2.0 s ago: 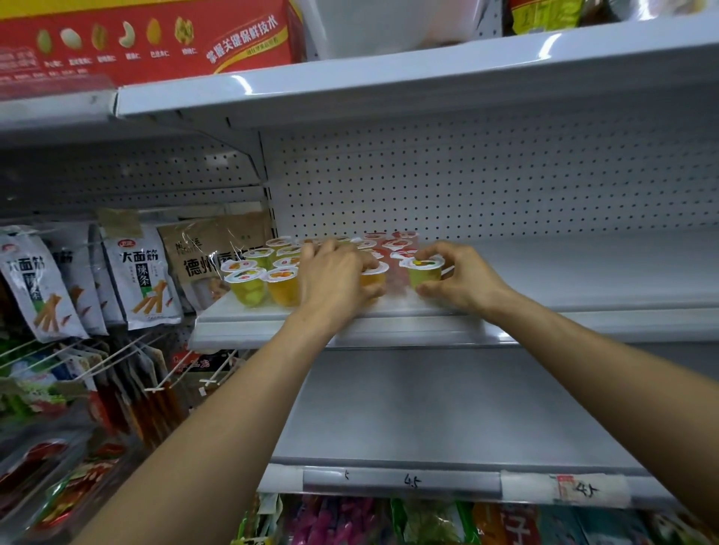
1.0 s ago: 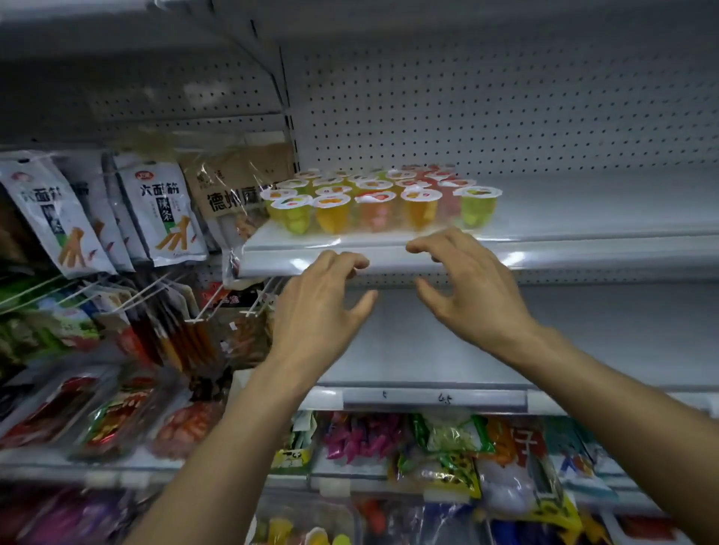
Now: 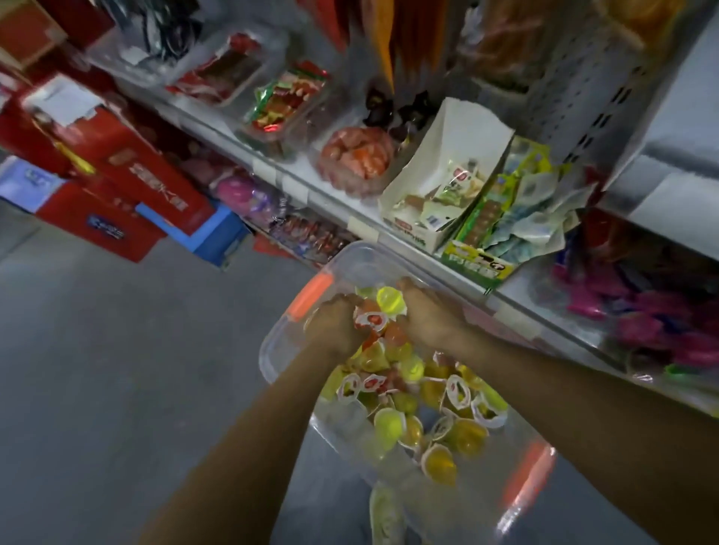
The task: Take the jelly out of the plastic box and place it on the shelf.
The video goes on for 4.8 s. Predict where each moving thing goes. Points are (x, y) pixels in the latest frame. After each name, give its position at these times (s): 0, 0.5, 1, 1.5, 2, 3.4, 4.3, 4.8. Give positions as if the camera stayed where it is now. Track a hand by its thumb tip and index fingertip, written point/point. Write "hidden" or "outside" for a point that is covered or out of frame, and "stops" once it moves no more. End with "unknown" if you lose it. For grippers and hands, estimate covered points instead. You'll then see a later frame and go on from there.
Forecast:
pink jelly cup: hidden hidden (379, 340) (494, 325) hidden hidden hidden hidden
green jelly cup: hidden hidden (415, 321) (564, 362) hidden hidden hidden hidden
left hand: (375, 332)/(366, 310) (377, 327)/(366, 288) (391, 341)/(373, 319) (498, 310)/(504, 322) unknown
right hand: (399, 318)/(398, 286) (392, 307)/(387, 282) (401, 331)/(418, 309) (562, 317)/(547, 316) unknown

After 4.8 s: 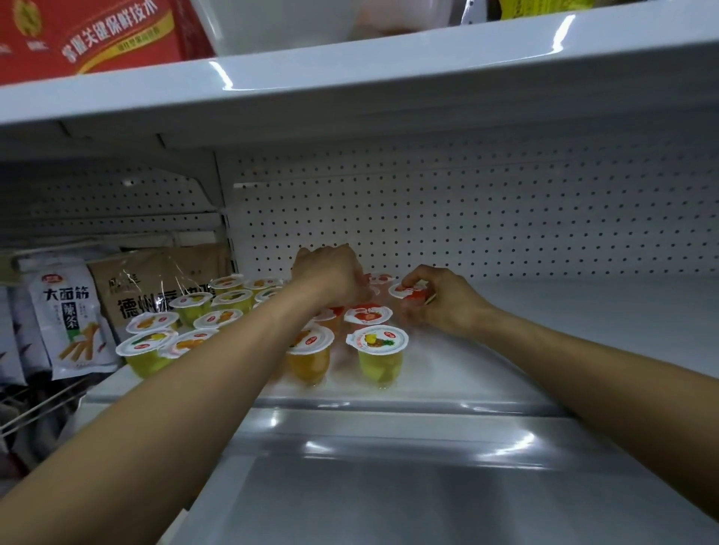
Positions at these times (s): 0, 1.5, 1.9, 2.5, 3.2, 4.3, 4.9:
pink jelly cup: (409, 299) hidden hidden hidden hidden hidden (423, 378)
left hand: (376, 288)/(358, 284) outside outside outside outside outside outside
right hand: (395, 308)/(399, 285) outside outside outside outside outside outside

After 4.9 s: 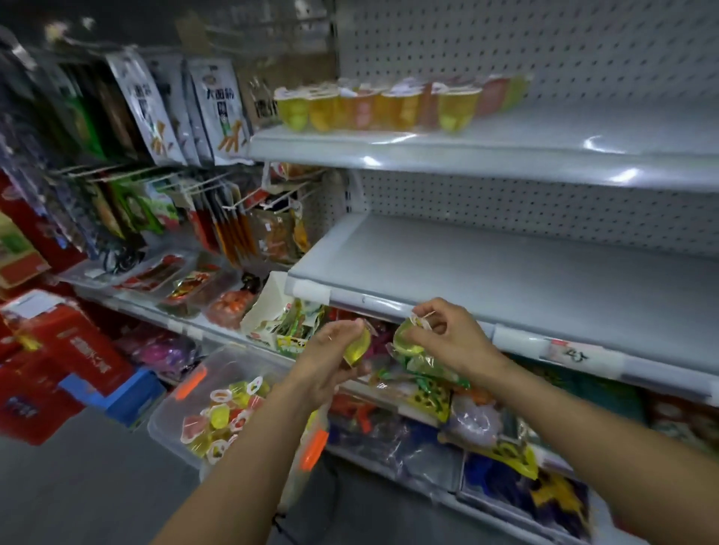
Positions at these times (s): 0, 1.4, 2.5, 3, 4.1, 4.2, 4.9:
green jelly cup: (411, 336) (498, 95) (498, 88) stops
green jelly cup: (356, 343) (446, 32) (518, 101) stops
left hand: (365, 325)/(360, 330) (479, 15)/outside (473, 95)/(468, 74) (470, 113)/(464, 93) (208, 390)/(204, 390) (211, 391)/(207, 388) (232, 397)/(221, 382)
right hand: (401, 329)/(411, 316) (481, 88)/(484, 84) (509, 118)/(517, 81) (541, 112)/(541, 82) (246, 375)/(248, 369) (245, 385)/(242, 379) (245, 390)/(259, 405)

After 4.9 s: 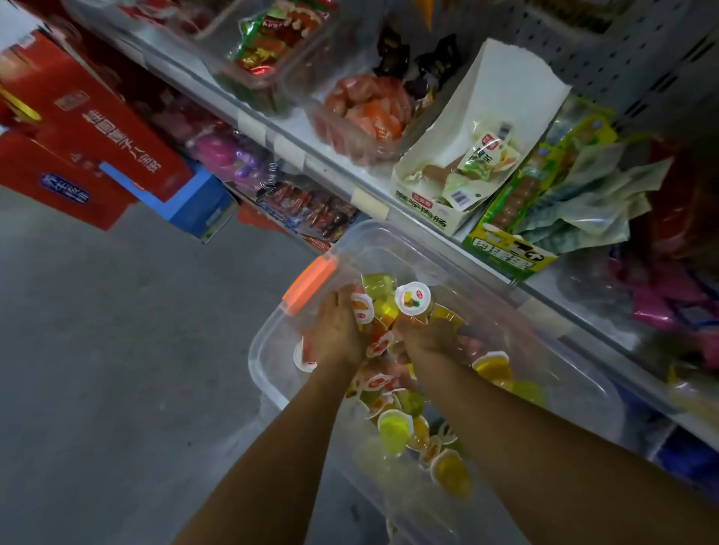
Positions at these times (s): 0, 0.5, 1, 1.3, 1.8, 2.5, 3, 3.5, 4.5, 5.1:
orange jelly cup: (361, 308) (367, 317) (527, 438) hidden hidden hidden hidden hidden hidden hidden
pink jelly cup: hidden (408, 333) (622, 454) hidden hidden hidden hidden hidden hidden hidden
left hand: (373, 319)/(350, 283) (382, 323)/(359, 290) (568, 452)/(509, 404) unknown
right hand: (395, 311)/(406, 328) (403, 317)/(421, 329) (603, 455)/(641, 416) unknown

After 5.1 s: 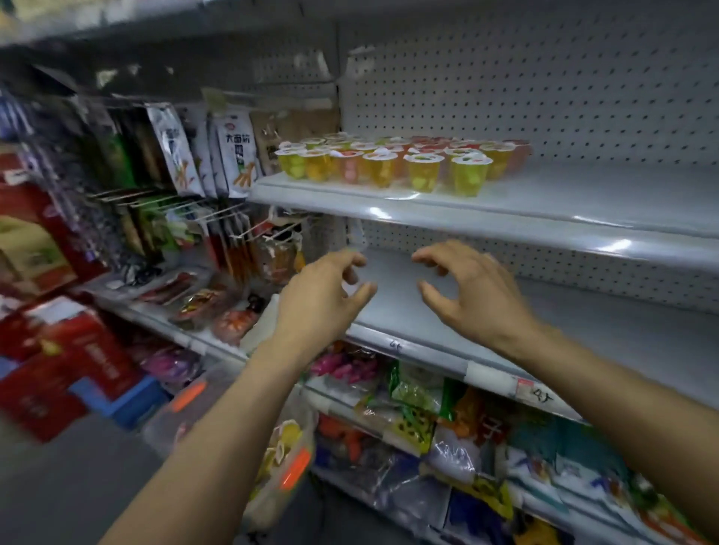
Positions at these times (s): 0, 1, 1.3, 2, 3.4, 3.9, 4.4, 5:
green jelly cup: hidden hidden hidden (249, 404) (538, 189) (507, 166) (500, 169) (500, 169)
green jelly cup: hidden hidden hidden (214, 414) (471, 172) (456, 121) (477, 117) (532, 173)
left hand: (376, 281)/(367, 258) (201, 416)/(200, 411) (220, 436)/(214, 426) (220, 418)/(217, 408) (489, 169)/(492, 148) (474, 111)/(475, 95) (495, 104)/(487, 90) (485, 172)/(485, 150)
right hand: (421, 284)/(414, 259) (235, 409)/(237, 393) (248, 410)/(247, 393) (239, 412)/(251, 396) (526, 183)/(532, 171) (495, 164)/(501, 153) (496, 138)/(508, 87) (516, 189)/(527, 159)

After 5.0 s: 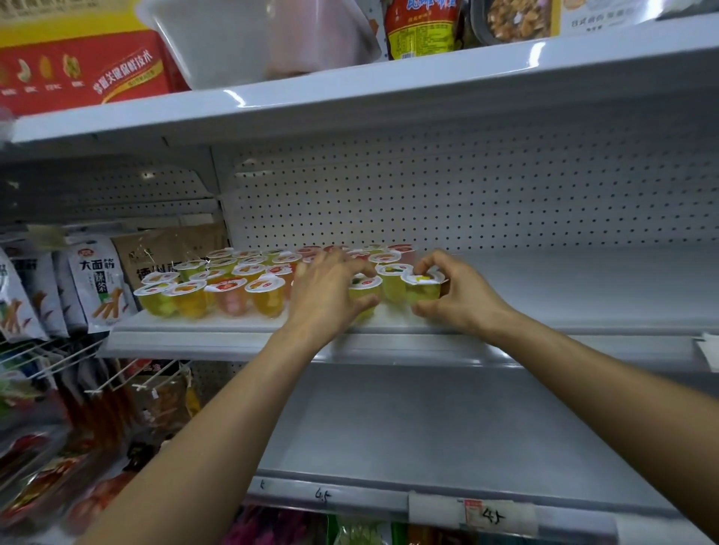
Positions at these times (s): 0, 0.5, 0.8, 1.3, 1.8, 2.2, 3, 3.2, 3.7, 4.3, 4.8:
pink jelly cup: hidden hidden hidden hidden hidden hidden hidden outside outside outside (359, 398)
yellow-green jelly cup: hidden hidden hidden hidden hidden hidden hidden outside outside outside (448, 393)
left hand: (380, 292)/(375, 269) (375, 292)/(373, 270) (363, 304)/(357, 277) (282, 531)/(274, 486) outside outside outside outside outside outside (393, 389)/(357, 375)
right hand: (413, 306)/(416, 277) (414, 308)/(412, 280) (428, 303)/(425, 268) (344, 508)/(329, 472) outside outside outside outside outside outside (432, 388)/(442, 362)

